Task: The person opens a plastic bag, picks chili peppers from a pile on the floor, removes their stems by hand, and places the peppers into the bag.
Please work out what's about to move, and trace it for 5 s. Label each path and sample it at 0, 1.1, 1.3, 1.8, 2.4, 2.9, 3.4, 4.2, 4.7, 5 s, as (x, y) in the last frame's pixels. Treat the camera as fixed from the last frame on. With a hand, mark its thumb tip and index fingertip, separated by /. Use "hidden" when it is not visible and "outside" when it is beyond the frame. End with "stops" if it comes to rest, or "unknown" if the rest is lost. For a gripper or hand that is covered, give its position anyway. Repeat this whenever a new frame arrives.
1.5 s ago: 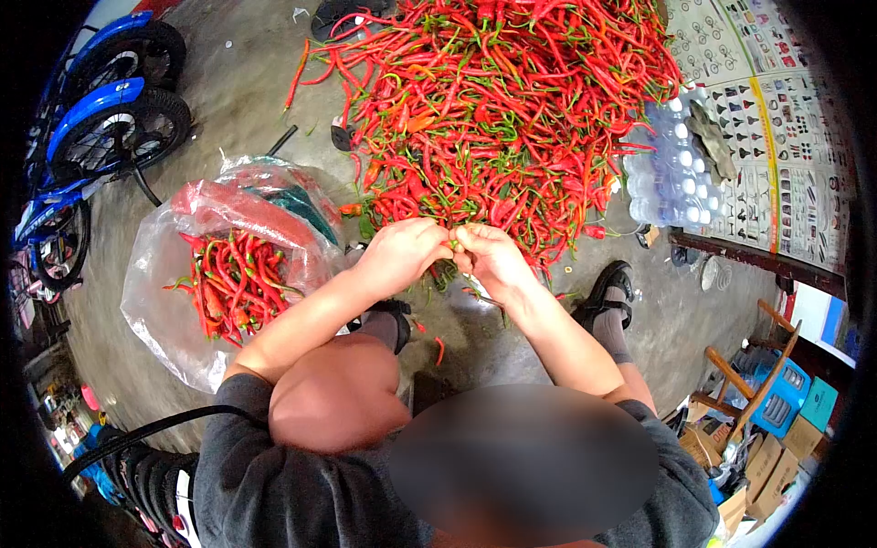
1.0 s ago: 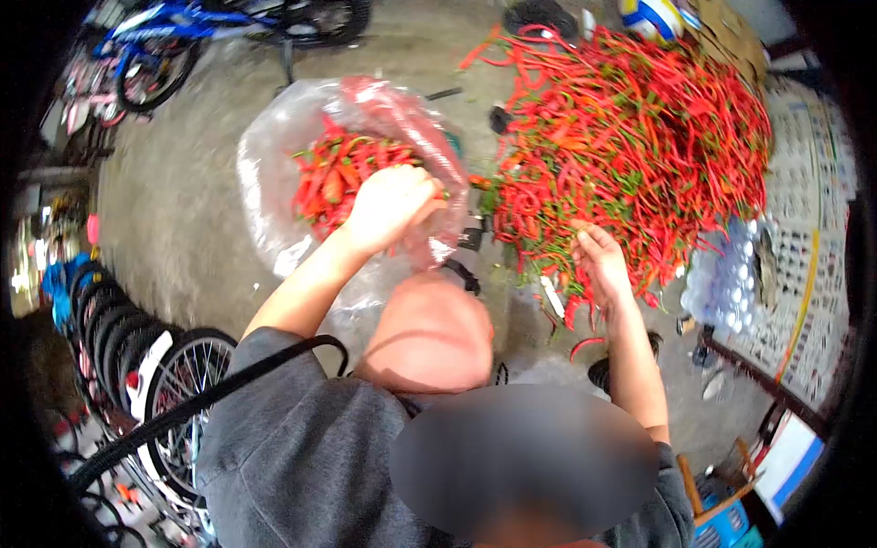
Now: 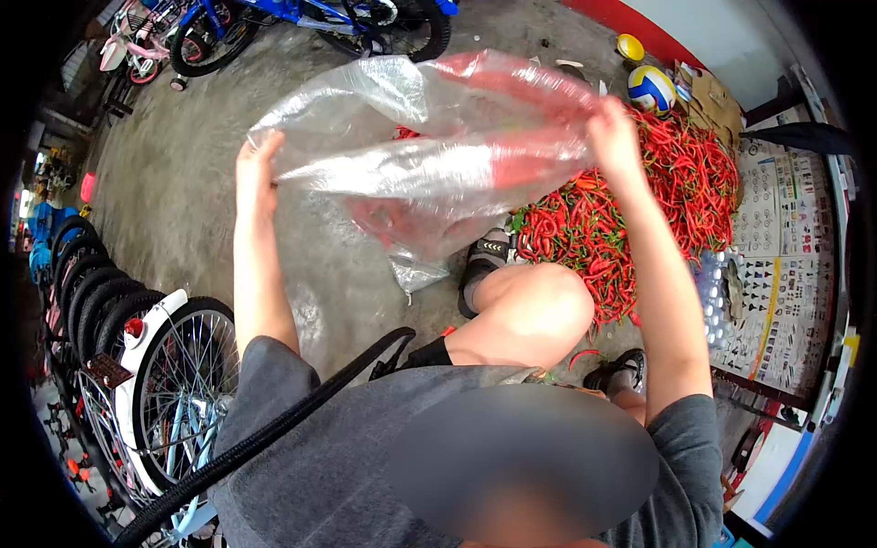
clear plastic bag: (428, 162) (446, 202) (445, 198) (444, 175) (440, 163) stops
handful of red and orange chili peppers: hidden hidden hidden hidden hidden hidden hidden (645, 253) (645, 266) (638, 222)
left hand: (279, 135)/(274, 129) (348, 136)/(324, 114) (426, 170)/(426, 138) (397, 70)/(386, 59) (693, 396)/(691, 413) (728, 320)/(716, 345) (719, 322)/(709, 344) (691, 347)/(696, 367) (692, 291)/(704, 291) (634, 223)/(635, 223)
right hand: (593, 119)/(587, 101) (535, 123)/(530, 126) (537, 111)/(544, 99) (533, 231)/(530, 210) (623, 292)/(627, 287) (641, 247)/(641, 239) (653, 251)/(652, 248) (664, 268)/(656, 262) (660, 263)/(652, 257) (651, 246)/(646, 244)

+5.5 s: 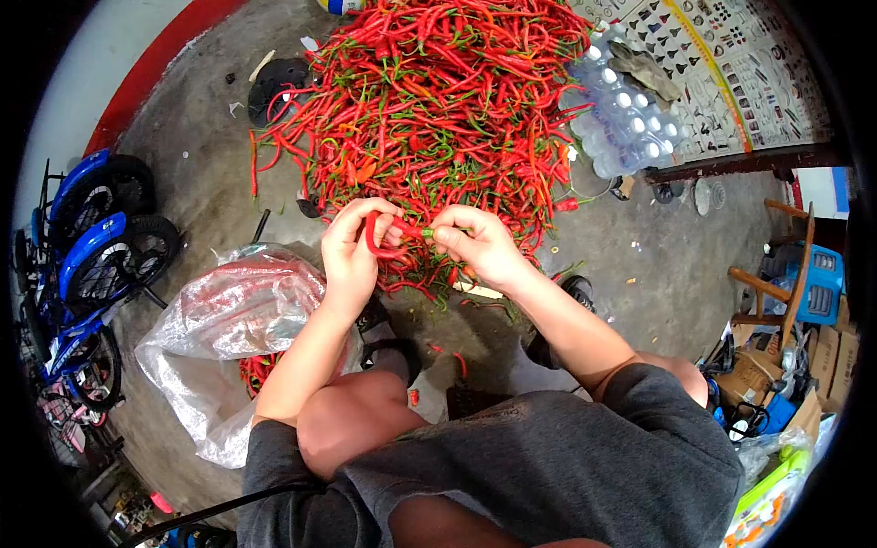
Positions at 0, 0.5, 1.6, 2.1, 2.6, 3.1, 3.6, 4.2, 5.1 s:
handful of red and orange chili peppers: (388, 233) (354, 228) (355, 232) (373, 242) (377, 244) (395, 242) (426, 250) (399, 238) (418, 224)
short red chili pepper: hidden hidden (416, 239) (482, 275) (451, 366) stops
left hand: (390, 222)/(395, 213) (365, 220)/(367, 215) (398, 211)/(399, 217) (406, 225)/(420, 235) (412, 232)/(421, 237) (412, 224)/(424, 219) (431, 250)/(432, 240) (402, 236)/(400, 228) (424, 220)/(428, 203)
right hand: (432, 235)/(428, 240) (504, 157)/(496, 171) (423, 221)/(418, 219) (479, 250)/(482, 250) (533, 170)/(544, 167) (443, 256)/(442, 271) (469, 213)/(464, 220) (524, 153)/(534, 146) (461, 214)/(461, 208)

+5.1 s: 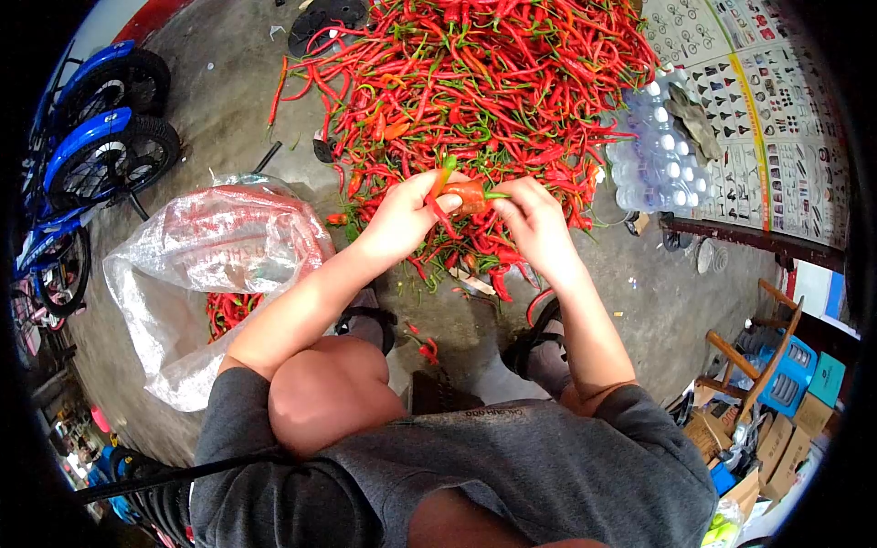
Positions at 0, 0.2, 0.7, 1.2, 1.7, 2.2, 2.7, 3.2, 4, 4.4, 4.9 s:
handful of red and orange chili peppers: (449, 197) (449, 208) (416, 219) (402, 206) (407, 204) (393, 199) (379, 201) (409, 227) (412, 230) (394, 211) (417, 222)
left hand: (459, 196)/(466, 180) (453, 204)/(455, 195) (416, 192)/(445, 210) (433, 205)/(425, 206) (435, 205)/(428, 200) (418, 193)/(413, 182) (402, 185)/(401, 181) (429, 208)/(438, 210) (435, 230)/(438, 220) (413, 205)/(418, 198) (440, 217)/(449, 218)
right hand: (498, 201)/(499, 194) (483, 225)/(485, 214) (475, 223)/(459, 232) (521, 187)/(531, 197) (442, 241)/(449, 232) (445, 240)/(443, 251) (485, 221)/(478, 198) (504, 225)/(494, 216) (425, 280)/(429, 273) (539, 170)/(535, 153) (467, 248)/(469, 240)

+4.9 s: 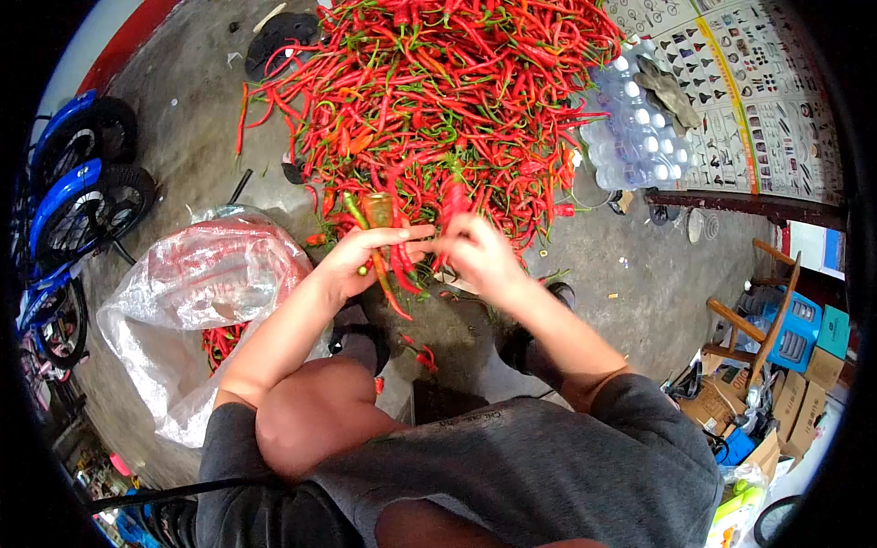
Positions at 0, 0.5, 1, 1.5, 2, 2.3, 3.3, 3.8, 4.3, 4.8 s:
handful of red and orange chili peppers: (386, 238) (410, 239) (381, 239) (375, 233) (359, 229) (360, 230) (361, 233) (373, 236) (387, 246) (356, 236)
left hand: (408, 230)/(419, 229) (411, 260)/(413, 232) (400, 250)/(400, 226) (391, 228)/(395, 227) (371, 221)/(378, 224) (373, 222)/(383, 219) (362, 226)/(381, 213) (382, 233)/(396, 219) (397, 249)/(405, 238) (358, 235)/(380, 214)
right hand: (442, 257)/(442, 248) (437, 229)/(439, 226) (494, 176)/(506, 154) (530, 180)/(530, 168) (537, 195)/(545, 176) (534, 187)/(544, 172) (445, 166)/(448, 146) (448, 215)/(447, 207) (429, 261)/(435, 257) (466, 162)/(467, 155)

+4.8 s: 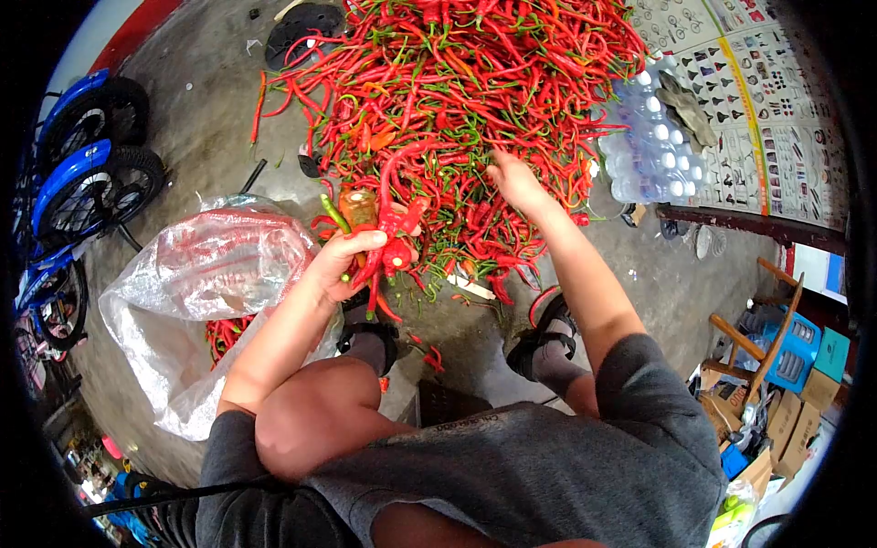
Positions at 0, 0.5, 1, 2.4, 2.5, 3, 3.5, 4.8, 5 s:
handful of red and orange chili peppers: (381, 236) (383, 245) (386, 229) (202, 349) (213, 346) (216, 340) (220, 333) stops
handful of red chili peppers: hidden hidden hidden hidden hidden hidden hidden (408, 219) (386, 216)
left hand: (385, 235)/(406, 214) (378, 262)/(417, 231) (388, 228)/(408, 198) (205, 361)/(199, 332) (222, 358)/(218, 330) (227, 288)/(220, 271) (411, 260)/(412, 247) (413, 227)/(410, 214) (394, 213)/(393, 208)
right hand: (489, 167)/(490, 159) (494, 161)/(493, 160) (470, 260)/(466, 246) (475, 261)/(472, 242) (488, 237)/(488, 219) (470, 168)/(458, 147) (499, 183)/(503, 174) (447, 226)/(443, 227) (446, 223)/(440, 225)

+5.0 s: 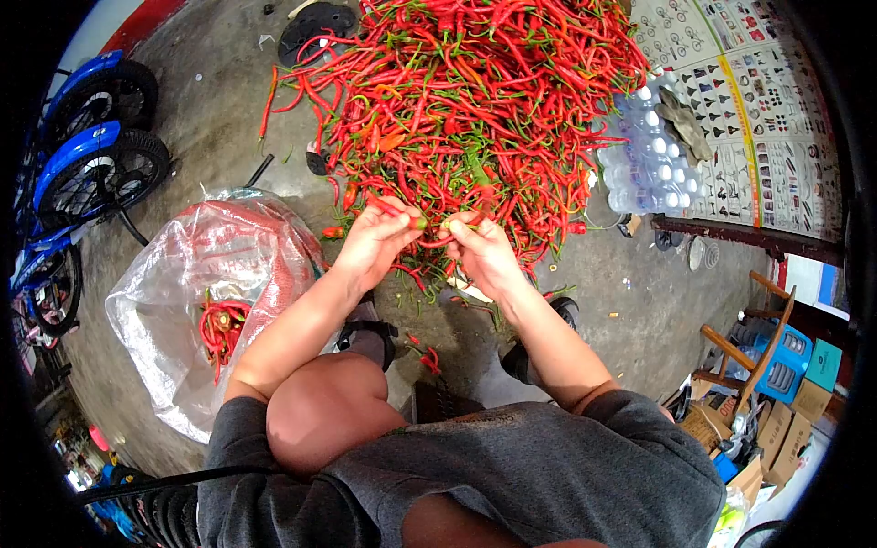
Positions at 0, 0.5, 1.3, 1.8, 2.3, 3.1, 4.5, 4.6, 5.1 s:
handful of red chili peppers: (397, 214) (409, 224) (425, 258) (407, 260) (369, 214) (406, 220) (393, 227) (400, 232) (407, 236)
left hand: (405, 211)/(404, 206) (427, 228)/(414, 223) (422, 266)/(421, 252) (409, 258)/(407, 251) (397, 211)/(401, 202) (412, 227)/(415, 219) (413, 222)/(418, 217) (418, 221)/(425, 217) (427, 225)/(421, 221)
right hand: (456, 223)/(449, 225) (427, 263)/(431, 234) (445, 233)/(445, 243) (448, 242)/(444, 240) (443, 180)/(446, 147) (435, 211)/(439, 202) (458, 204)/(452, 197) (444, 241)/(435, 229) (429, 277)/(419, 264)

